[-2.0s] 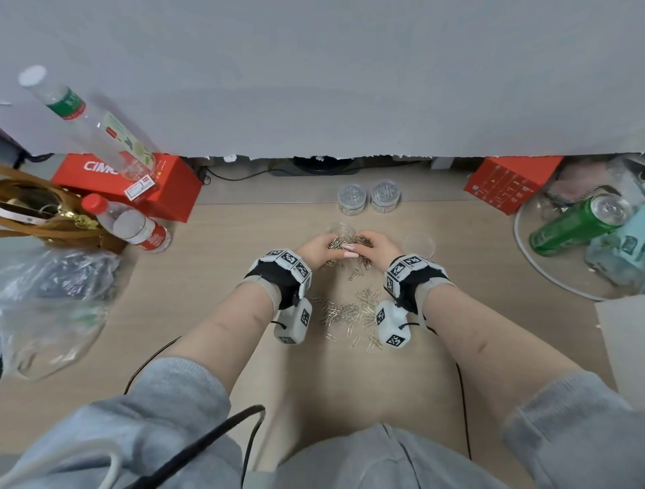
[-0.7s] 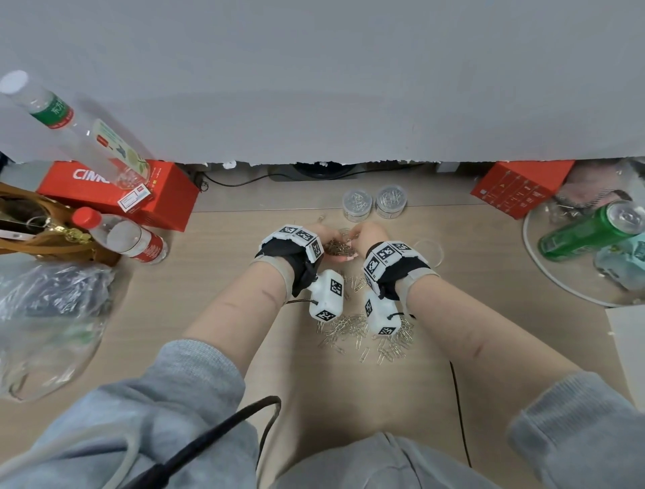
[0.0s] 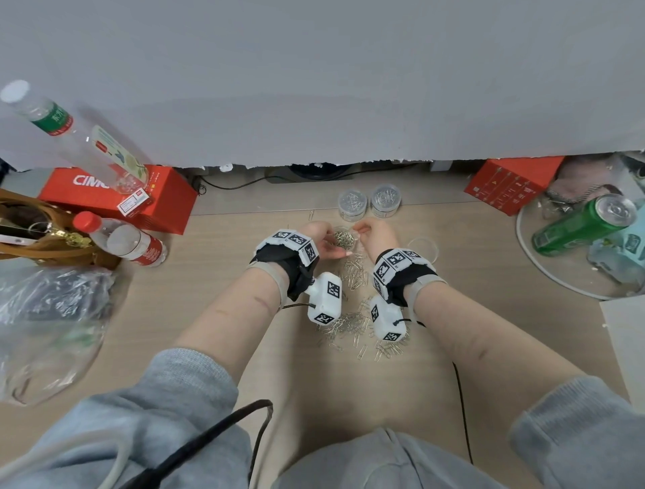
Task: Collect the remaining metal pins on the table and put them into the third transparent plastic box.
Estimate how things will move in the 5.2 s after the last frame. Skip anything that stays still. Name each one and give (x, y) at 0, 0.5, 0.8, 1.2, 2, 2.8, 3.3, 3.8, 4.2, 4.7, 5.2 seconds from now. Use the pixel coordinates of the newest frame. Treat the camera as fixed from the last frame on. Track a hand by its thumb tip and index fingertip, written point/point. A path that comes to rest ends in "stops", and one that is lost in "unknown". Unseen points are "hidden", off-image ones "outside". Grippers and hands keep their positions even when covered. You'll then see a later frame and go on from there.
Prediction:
open round transparent plastic box: (344, 240) (340, 240) (337, 241) (339, 241) (362, 269) (376, 296) (332, 294) (318, 280) (319, 279) (317, 281) (302, 281)
bunch of metal pins: (361, 333) (361, 333) (361, 333) (361, 333) (361, 333) (361, 333) (361, 333) (365, 320) (348, 321) (355, 317) (341, 310)
left hand: (333, 239)/(339, 241) (313, 240)/(322, 243) (292, 226)/(302, 234) (316, 214)/(311, 200) (337, 293)/(341, 275) (360, 278)/(384, 285) (320, 278)/(328, 276) (303, 271)/(310, 264) (303, 268)/(314, 262) (303, 269)/(304, 261) (286, 266)/(300, 265)
right hand: (360, 234)/(353, 230) (340, 247)/(344, 220) (324, 256)/(344, 220) (328, 253)/(343, 223) (352, 283)/(359, 252) (370, 301)/(365, 275) (380, 285)/(392, 257) (360, 277)/(362, 247) (360, 311)/(349, 288) (369, 323)/(402, 295) (324, 318)/(369, 280)

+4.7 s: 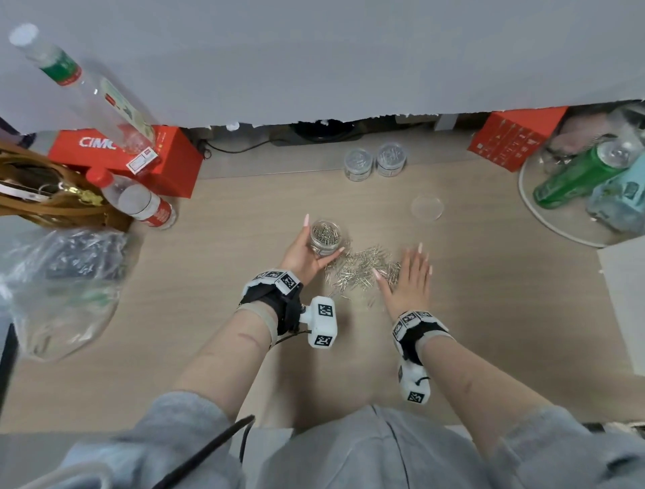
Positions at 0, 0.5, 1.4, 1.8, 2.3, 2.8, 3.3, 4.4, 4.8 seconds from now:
open round transparent plastic box: (326, 237) (310, 238) (306, 252) (309, 254) (319, 257) (328, 253) (329, 256) (339, 256) (325, 254)
bunch of metal pins: (363, 269) (351, 264) (348, 265) (348, 262) (352, 258) (351, 293) (351, 293) (351, 293) (361, 281)
left hand: (312, 224)/(312, 219) (295, 222)/(307, 224) (290, 238)/(309, 243) (294, 238)/(310, 241) (306, 243)/(308, 234) (316, 236)/(334, 240) (311, 236)/(333, 242) (321, 232)/(346, 242) (308, 237)/(323, 242)
right hand: (378, 272)/(407, 249) (333, 271)/(376, 236) (342, 268)/(349, 256) (343, 263)/(351, 254) (356, 253)/(356, 247) (327, 246)/(324, 240) (329, 250)/(321, 248) (348, 238)/(351, 253) (361, 279)/(396, 248)

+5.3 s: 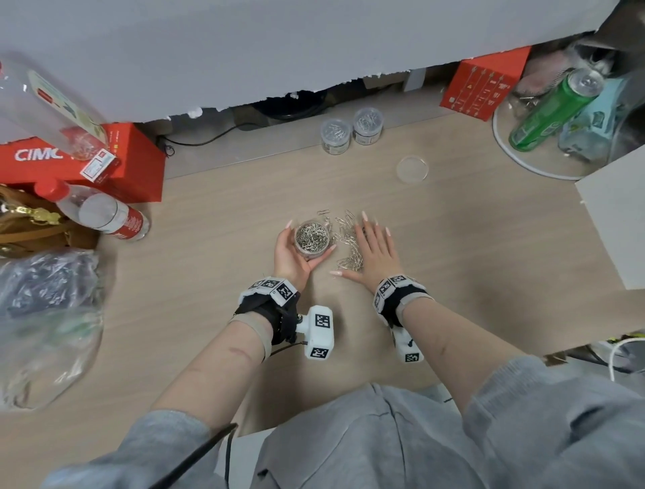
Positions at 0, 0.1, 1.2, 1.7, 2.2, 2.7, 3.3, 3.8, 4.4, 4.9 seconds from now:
open round transparent plastic box: (312, 238) (307, 238) (290, 243) (301, 241) (307, 243) (327, 240) (369, 233) (371, 223) (363, 231) (302, 257)
bunch of metal pins: (349, 246) (340, 238) (335, 234) (343, 242) (352, 245) (370, 214) (371, 226) hidden hidden (355, 252)
left hand: (296, 226)/(307, 224) (289, 227)/(301, 224) (270, 233)/(288, 228) (280, 232)/(296, 227) (288, 233)/(309, 230) (306, 231)/(323, 230) (350, 227)/(367, 219) (354, 219)/(353, 209) (349, 216)/(341, 209) (287, 246)/(288, 240)
right hand: (333, 272)/(357, 221) (327, 260)/(347, 213) (326, 261)/(348, 206) (337, 249)/(331, 234) (350, 248)/(344, 243) (367, 222)/(362, 217) (376, 227)/(359, 231) (380, 205)/(366, 208) (388, 192)/(371, 194) (364, 226)/(367, 203)

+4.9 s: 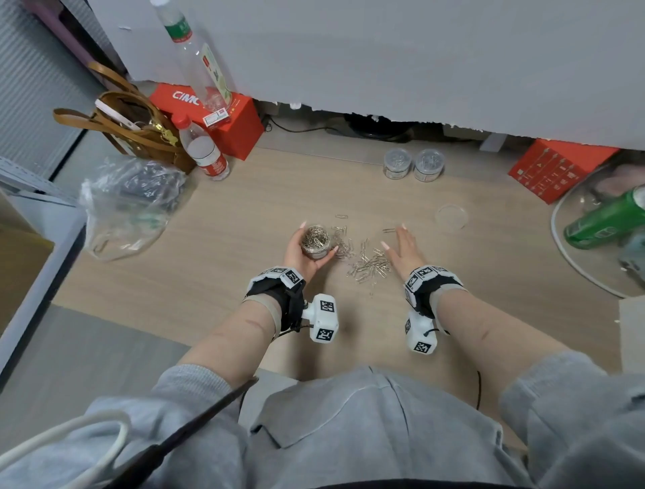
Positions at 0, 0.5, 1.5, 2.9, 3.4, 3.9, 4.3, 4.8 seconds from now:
open round transparent plastic box: (317, 241) (314, 212) (319, 202) stops
bunch of metal pins: (367, 263) (349, 256) (374, 258) (360, 269) (369, 263) stops
left hand: (310, 227)/(314, 224) (310, 200)/(315, 202) (286, 218)/(301, 220) (322, 237)/(348, 245) (351, 259)/(351, 235) (352, 278)/(362, 234) (363, 269)/(368, 249) (354, 262)/(365, 254)
right hand: (383, 244)/(397, 228) (361, 237)/(379, 222) (318, 251)/(326, 226) (366, 251)/(359, 234) (366, 275)/(391, 244) (364, 282)/(387, 251) (373, 268)/(374, 253) (374, 263)/(371, 255)

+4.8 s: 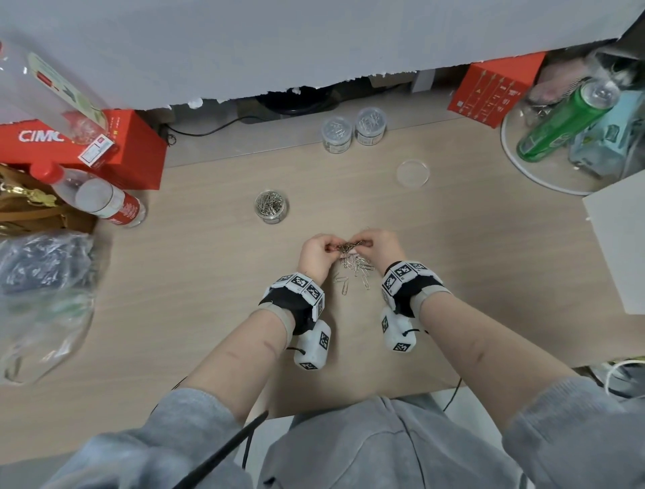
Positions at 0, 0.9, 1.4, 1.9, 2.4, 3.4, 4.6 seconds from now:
bunch of metal pins: (350, 248) (284, 200) (269, 200) (267, 204) hidden hidden (341, 277)
left hand: (334, 258)/(342, 245) (271, 214)/(279, 200) (258, 208)/(267, 195) (263, 213)/(266, 191) (261, 216)/(263, 191) (256, 214)/(265, 199) (313, 251)/(319, 236)
right hand: (356, 251)/(349, 244) (294, 204)/(286, 197) (277, 200)/(271, 194) (281, 203)/(270, 199) (282, 189)/(272, 184) (289, 196)/(279, 187) (337, 257)/(331, 233)

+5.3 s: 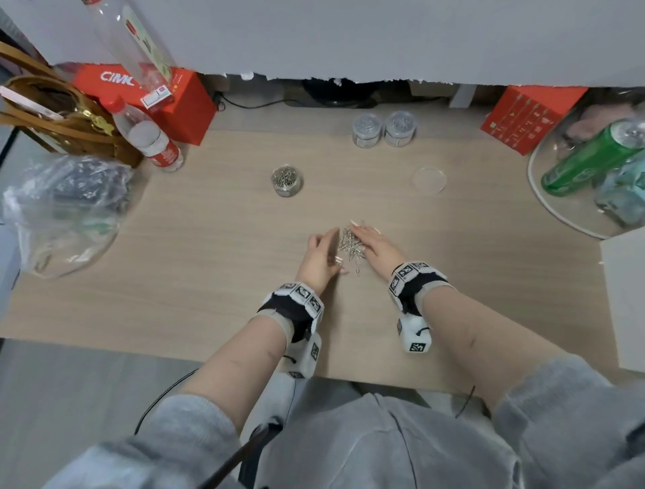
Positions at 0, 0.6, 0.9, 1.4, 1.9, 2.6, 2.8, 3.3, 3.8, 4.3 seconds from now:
bunch of metal pins: (350, 247) (349, 244) (352, 248) (354, 250) (351, 251) (356, 232) (348, 217) (294, 179) (289, 177) (287, 176)
left hand: (343, 272)/(337, 230) (347, 257)/(343, 227) (335, 269)/(339, 226) (339, 260)/(348, 237) (344, 254)/(349, 246) (351, 235)/(349, 226) (342, 221)/(340, 211) (290, 186)/(288, 174) (279, 180)/(285, 165) (279, 182)/(284, 169)
right hand: (365, 247)/(352, 225) (357, 247)/(353, 227) (344, 269)/(365, 231) (357, 260)/(359, 243) (358, 254)/(358, 249) (361, 231)/(358, 226) (355, 217)/(352, 211) (301, 178)/(301, 174) (296, 179)/(290, 173) (297, 179)/(290, 172)

